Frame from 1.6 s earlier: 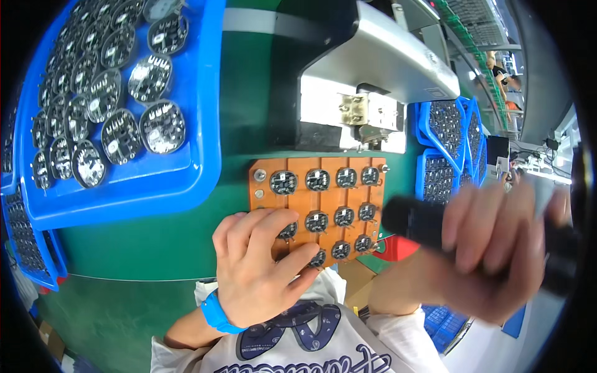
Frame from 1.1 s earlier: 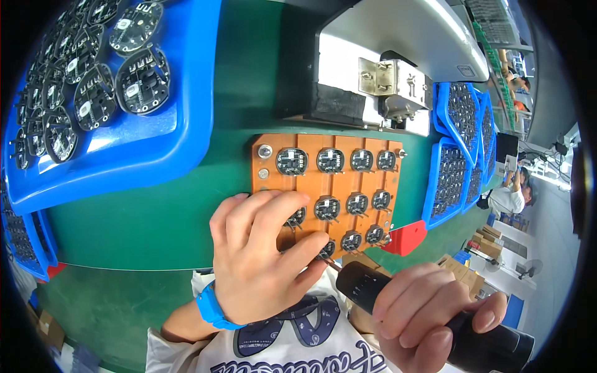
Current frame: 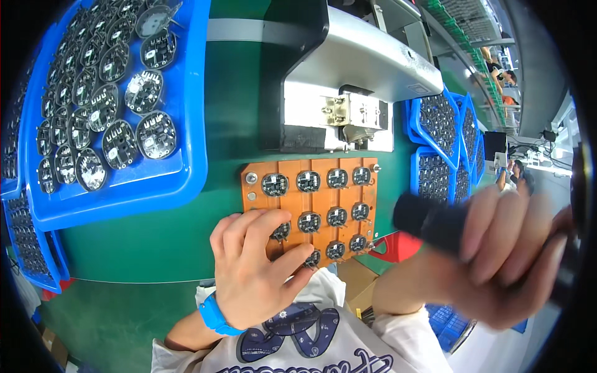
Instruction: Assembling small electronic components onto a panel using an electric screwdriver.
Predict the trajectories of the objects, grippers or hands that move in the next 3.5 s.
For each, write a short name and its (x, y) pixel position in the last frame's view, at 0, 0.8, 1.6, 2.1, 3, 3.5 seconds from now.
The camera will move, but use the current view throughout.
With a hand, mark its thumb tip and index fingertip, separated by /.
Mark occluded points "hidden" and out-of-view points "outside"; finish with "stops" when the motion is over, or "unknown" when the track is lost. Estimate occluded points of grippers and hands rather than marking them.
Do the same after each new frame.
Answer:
black electric screwdriver: (490, 244) (462, 201) (469, 139) (467, 192) (491, 201) (492, 187)
left hand: (301, 273)/(308, 253) (326, 241)/(333, 226) (326, 223)/(327, 212) (321, 226)/(326, 216) (327, 227)/(335, 210) (314, 227)/(314, 203)
right hand: (550, 252)/(547, 234) (470, 172)/(499, 141) (540, 150)/(546, 121) (479, 166)/(507, 134) (510, 173)/(517, 162) (525, 161)/(540, 111)

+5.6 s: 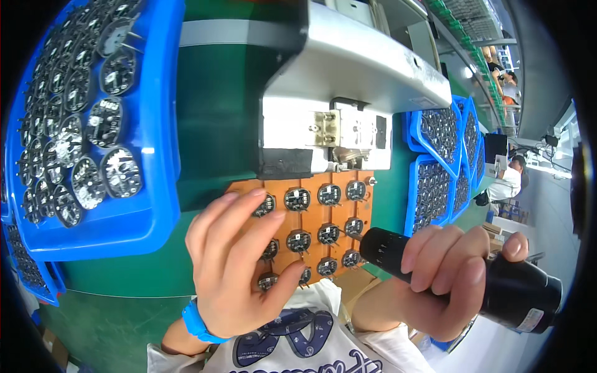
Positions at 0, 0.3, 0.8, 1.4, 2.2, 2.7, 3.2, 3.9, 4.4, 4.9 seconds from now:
black electric screwdriver: (462, 275) (455, 264) (455, 264) (496, 217) (445, 281) (437, 291) (502, 195) (439, 304) (492, 216) (488, 232)
left hand: (290, 261)/(285, 215) (289, 263)/(274, 216) (285, 259)/(269, 210) (278, 245)/(262, 201) unknown
right hand: (485, 265)/(518, 233) (463, 254)/(498, 222) (455, 252)/(484, 230) (570, 234)/(568, 213) (447, 277)/(487, 249) (422, 282)/(454, 271) unknown

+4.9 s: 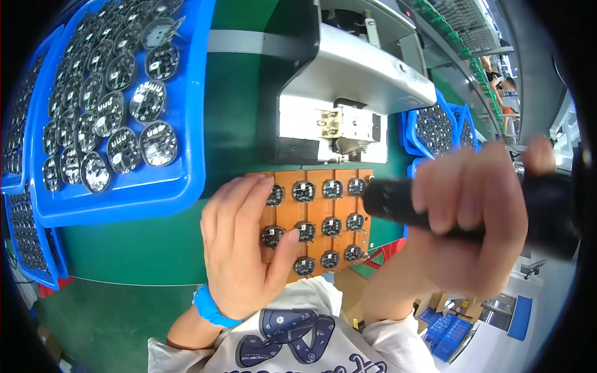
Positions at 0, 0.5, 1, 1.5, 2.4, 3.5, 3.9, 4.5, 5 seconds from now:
black electric screwdriver: (474, 207) (441, 293) (438, 290) (431, 288) (483, 188) (466, 275) (463, 278) stops
orange fixture panel: (306, 227) (311, 224) (310, 224) (309, 224) (311, 223) (329, 219) (333, 220) (331, 221) (323, 223)
right hand: (508, 182)/(526, 127) (448, 293)/(475, 273) (437, 289)/(468, 274) (431, 288)/(461, 276) (547, 183)/(552, 116) (466, 274)/(478, 250) (461, 276)/(471, 253) stops

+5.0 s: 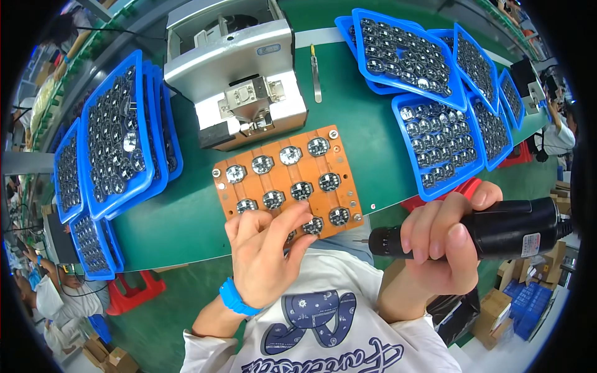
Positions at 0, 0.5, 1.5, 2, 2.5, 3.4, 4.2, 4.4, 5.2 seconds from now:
black electric screwdriver: (466, 233) (467, 224) (411, 223) (382, 255) (372, 266) (426, 135) (390, 123) (375, 12) (286, 48)
orange fixture panel: (287, 191) (288, 190) (281, 194) (278, 193) (277, 194) (280, 195) (236, 209) (231, 209) (245, 208)
round black circuit component: (312, 225) (312, 223) (271, 239) stops
left hand: (305, 240)/(303, 204) (307, 239)/(306, 206) (311, 238)/(300, 212) (306, 237)/(297, 204) (304, 236)/(299, 205) (314, 239)/(309, 209) (278, 257)/(265, 224) (269, 208)/(250, 169) (279, 179)/(270, 155)
right hand: (457, 232)/(479, 190) (464, 220)/(482, 167) (359, 174)/(418, 67) (313, 239)/(361, 204) (301, 241)/(342, 216) (381, 119)/(404, 92) (428, 132)/(377, 55) unknown

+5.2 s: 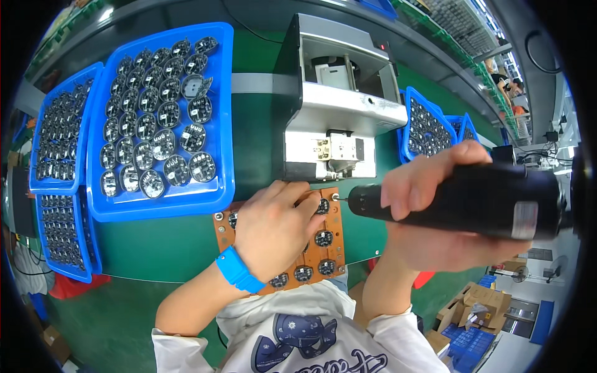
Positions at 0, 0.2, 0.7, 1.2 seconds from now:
black electric screwdriver: (457, 200) (440, 198) (423, 200) (427, 201)
right hand: (533, 245)/(458, 128) (511, 251)/(438, 136) (488, 257)/(404, 153) (496, 255)/(417, 157)

